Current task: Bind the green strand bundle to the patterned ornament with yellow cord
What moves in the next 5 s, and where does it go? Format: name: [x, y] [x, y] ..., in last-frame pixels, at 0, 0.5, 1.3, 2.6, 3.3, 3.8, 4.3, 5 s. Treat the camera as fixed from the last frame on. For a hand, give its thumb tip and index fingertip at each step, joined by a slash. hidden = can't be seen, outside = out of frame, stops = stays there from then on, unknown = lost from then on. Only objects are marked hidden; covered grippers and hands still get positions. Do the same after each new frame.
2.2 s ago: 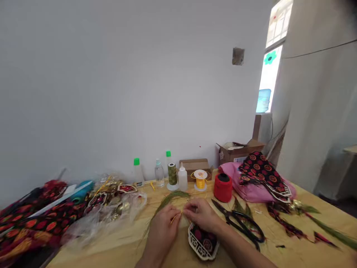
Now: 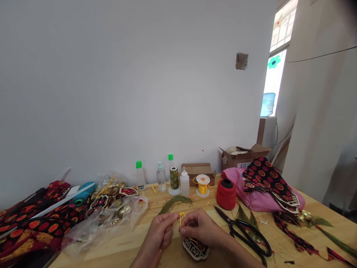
left hand: [178, 214]/[174, 223] [180, 214]/[181, 221] [186, 224]/[189, 220] [183, 219]/[184, 221] [186, 221]/[186, 233] [183, 217]/[181, 229] unknown
right hand: [181, 232]/[182, 236] [182, 218]/[182, 225] [184, 218]/[180, 222] [182, 219]/[180, 221] [184, 224]/[182, 225] [183, 226]/[184, 216] [186, 225]/[183, 219] [182, 221]/[181, 221]

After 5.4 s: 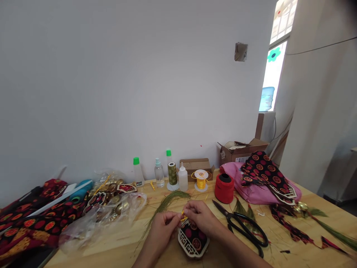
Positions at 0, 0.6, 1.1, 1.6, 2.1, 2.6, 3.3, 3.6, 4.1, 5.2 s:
left hand: [183, 213]/[182, 228] [181, 214]/[180, 226] [180, 212]/[181, 222] [180, 214]/[180, 222] [180, 213]/[179, 220] [181, 213]/[180, 221] [179, 211]/[179, 219] [180, 211]/[181, 218] [181, 210]/[177, 220] [180, 211]/[180, 220]
right hand: [183, 210]/[185, 216] [184, 213]/[185, 219] [181, 216]/[181, 219] [181, 217]/[182, 219] [182, 217]/[180, 214] [181, 218]/[183, 220] [181, 219]/[180, 220] [180, 216]/[181, 216] [184, 213]/[180, 217] [185, 215]/[182, 214]

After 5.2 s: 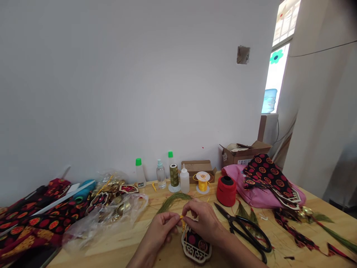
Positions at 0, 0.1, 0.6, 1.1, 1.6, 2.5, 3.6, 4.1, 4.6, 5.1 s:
patterned ornament with pale wooden frame: [197, 245] [197, 245] [197, 245] [196, 245] [197, 243] [197, 241] stops
left hand: [182, 213]/[181, 222] [182, 212]/[182, 222] [181, 213]/[182, 218] [181, 213]/[181, 207] [179, 211]/[180, 200] [180, 212]/[179, 198] [182, 214]/[180, 201] stops
right hand: [187, 217]/[184, 216] [187, 217]/[184, 216] [186, 217]/[180, 218] [186, 217]/[180, 218] [188, 214]/[183, 215] [187, 214]/[182, 217] [187, 216]/[185, 216] [186, 205]/[189, 210] [191, 197]/[193, 202] [187, 205]/[191, 208]

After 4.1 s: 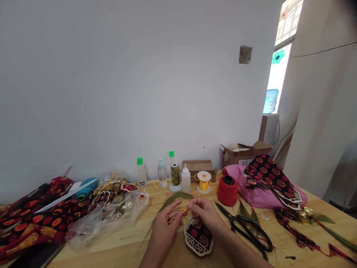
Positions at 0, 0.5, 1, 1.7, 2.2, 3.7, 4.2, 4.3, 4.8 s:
patterned ornament with pale wooden frame: [199, 237] [199, 236] [199, 238] [203, 242] [203, 239] [206, 244] [204, 244] [207, 246] [210, 245]
length of yellow cord: [185, 211] [184, 212] [185, 213] [187, 219] [189, 216] [191, 218] [195, 223] [196, 226] [195, 229]
left hand: [183, 210]/[181, 200] [182, 209]/[180, 200] [180, 208]/[179, 199] [182, 221]/[191, 226] [190, 217]/[196, 223] [189, 217]/[193, 217] [196, 227]/[198, 245] [198, 228]/[200, 244] [195, 225]/[196, 240]
right hand: [188, 204]/[191, 209] [193, 196]/[194, 201] [189, 204]/[193, 207] [191, 199]/[193, 203] [194, 195]/[195, 201] [196, 193]/[199, 197] [193, 198]/[196, 203] stops

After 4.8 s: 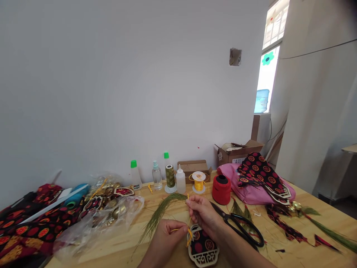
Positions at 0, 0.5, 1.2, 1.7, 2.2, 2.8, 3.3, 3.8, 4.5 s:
patterned ornament with pale wooden frame: [203, 246] [202, 245] [196, 242] [196, 245] [195, 239] [194, 236] [194, 240] [194, 242] [196, 242]
length of yellow cord: [189, 230] [187, 227] [179, 221] [179, 220] [181, 215] [180, 214] [179, 217] [180, 219] [181, 216]
left hand: [189, 226]/[190, 241] [187, 223]/[182, 241] [179, 217]/[183, 218] unknown
right hand: [186, 199]/[189, 204] [189, 195]/[191, 199] [179, 216]/[174, 218] [182, 215]/[178, 219] [184, 213]/[182, 214] [184, 211]/[183, 214] [183, 211]/[183, 216] [183, 211]/[182, 216] [184, 209]/[183, 213]

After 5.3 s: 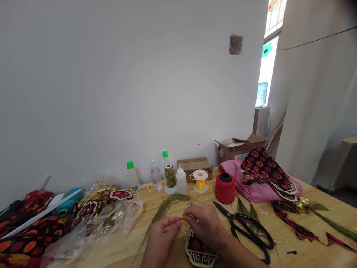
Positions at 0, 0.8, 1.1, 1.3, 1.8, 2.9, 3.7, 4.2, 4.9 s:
left hand: [183, 220]/[184, 220] [183, 221]/[184, 221] [184, 221]/[185, 221] [184, 220]/[184, 220] [185, 222]/[186, 220] [185, 223]/[186, 223] [185, 220]/[185, 224] [187, 223]/[188, 226] [184, 221]/[188, 219]

